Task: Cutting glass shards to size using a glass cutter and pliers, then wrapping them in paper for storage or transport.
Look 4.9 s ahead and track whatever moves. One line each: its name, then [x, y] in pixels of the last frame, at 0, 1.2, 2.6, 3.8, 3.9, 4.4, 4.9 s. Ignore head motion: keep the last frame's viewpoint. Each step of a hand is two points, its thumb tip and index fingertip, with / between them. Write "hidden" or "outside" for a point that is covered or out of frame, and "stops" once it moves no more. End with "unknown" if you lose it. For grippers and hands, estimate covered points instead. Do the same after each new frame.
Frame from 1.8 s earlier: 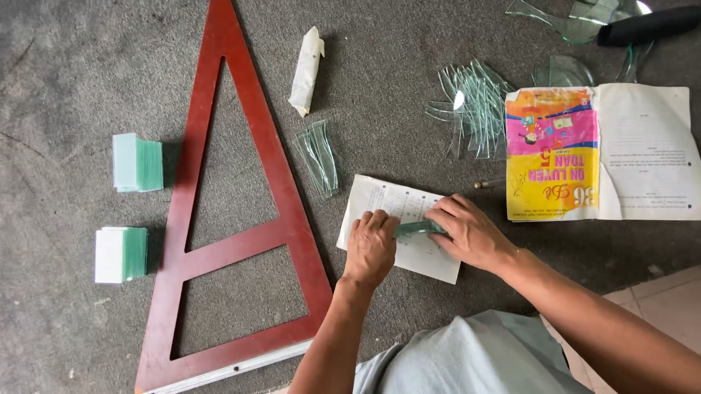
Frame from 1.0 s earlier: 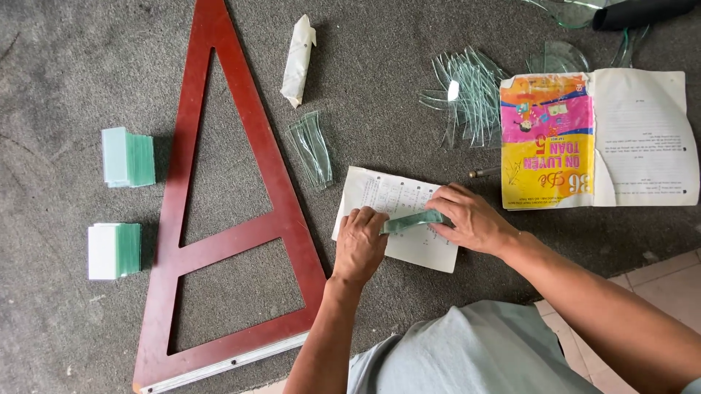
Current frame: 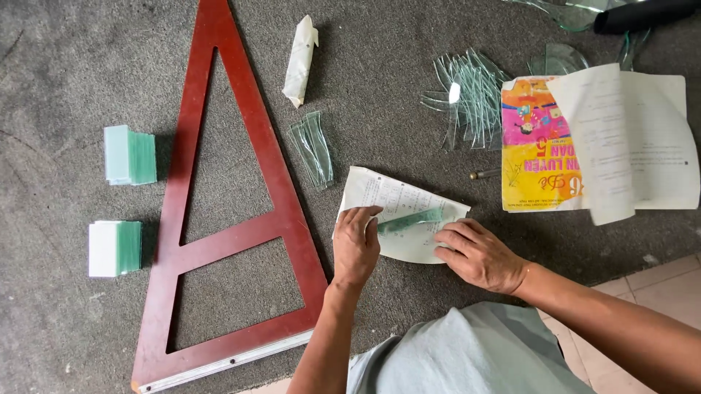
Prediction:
small stack of green glass strips: [409, 221] [390, 226] hidden hidden hidden hidden hidden
printed white paper sheet: [400, 214] [393, 206] [390, 206] [399, 203] [400, 203] [396, 203] [391, 203]
left hand: [373, 220]/[382, 210] [402, 224]/[400, 225] [408, 226]/[415, 219] [403, 219]/[410, 214] [405, 219]/[411, 214] [404, 219]/[415, 211] [398, 218]/[415, 214]
right hand: [442, 251]/[436, 250] [429, 231]/[428, 219] [434, 219]/[428, 218] [457, 209]/[472, 195] [451, 208]/[466, 198] [441, 199]/[450, 209] [442, 224]/[441, 207]

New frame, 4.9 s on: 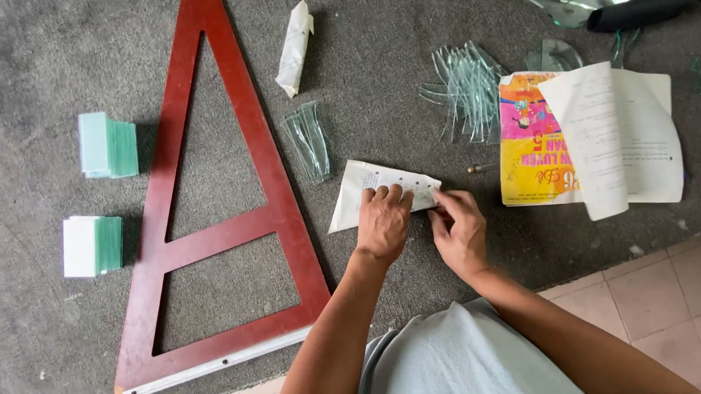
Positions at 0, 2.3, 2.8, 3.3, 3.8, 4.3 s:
printed white paper sheet: [381, 192] [380, 196] [385, 174] [352, 192] [367, 190] [368, 187]
left hand: [389, 205]/[406, 202] [393, 224]/[392, 222] [373, 220]/[354, 216] [350, 223]/[337, 224] [357, 224]/[345, 221] [356, 216]/[352, 207]

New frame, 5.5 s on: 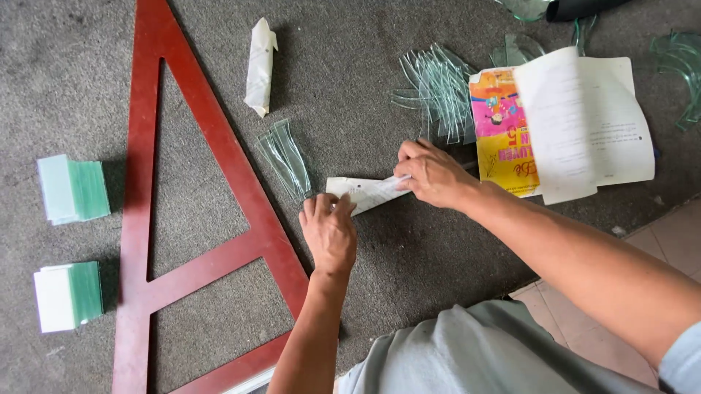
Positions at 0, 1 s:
printed white paper sheet: [368, 194] [361, 172]
left hand: [354, 205]/[350, 202] [344, 193]/[340, 172]
right hand: [401, 184]/[404, 180] [382, 160]/[385, 159]

